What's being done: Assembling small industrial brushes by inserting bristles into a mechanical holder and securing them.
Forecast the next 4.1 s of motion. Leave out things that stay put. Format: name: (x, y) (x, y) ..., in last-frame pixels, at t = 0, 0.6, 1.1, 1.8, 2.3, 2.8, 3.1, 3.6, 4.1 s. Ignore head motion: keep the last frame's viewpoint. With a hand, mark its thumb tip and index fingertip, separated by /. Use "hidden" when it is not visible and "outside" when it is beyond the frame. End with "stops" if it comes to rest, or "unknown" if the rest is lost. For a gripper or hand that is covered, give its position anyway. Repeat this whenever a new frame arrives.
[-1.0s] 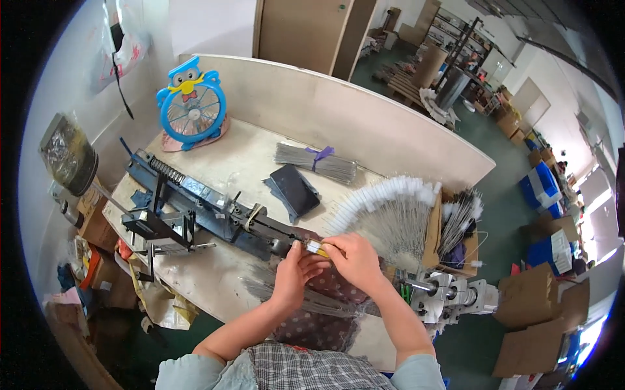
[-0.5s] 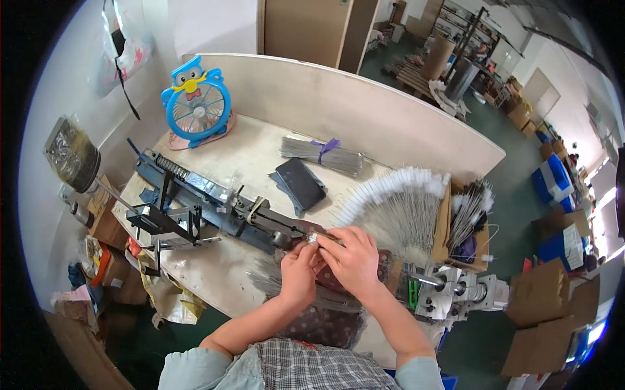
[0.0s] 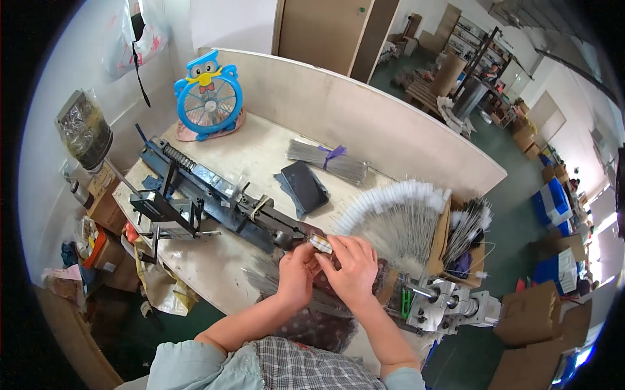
wire brush with white bristles: (321, 243) (318, 242) (319, 242) (327, 245) (333, 248) stops
white-wrapped clamp lever: hidden hidden hidden hidden (301, 268) (301, 268) (301, 270) (252, 240) (252, 240)
left hand: (311, 246)/(317, 245) (311, 248)/(316, 247) (317, 248)/(320, 244) (288, 243)/(313, 247) (157, 243)/(168, 247) (176, 252)/(187, 255) (302, 260)/(304, 262) (313, 288)/(321, 304) (387, 270)/(386, 267)
right hand: (324, 256)/(332, 240) (326, 254)/(329, 241) (328, 255)/(330, 243) (348, 267)/(351, 259) (335, 307)/(337, 300) (356, 306)/(355, 301) (362, 313)/(357, 302) (427, 291)/(427, 281) (407, 264)/(408, 259)

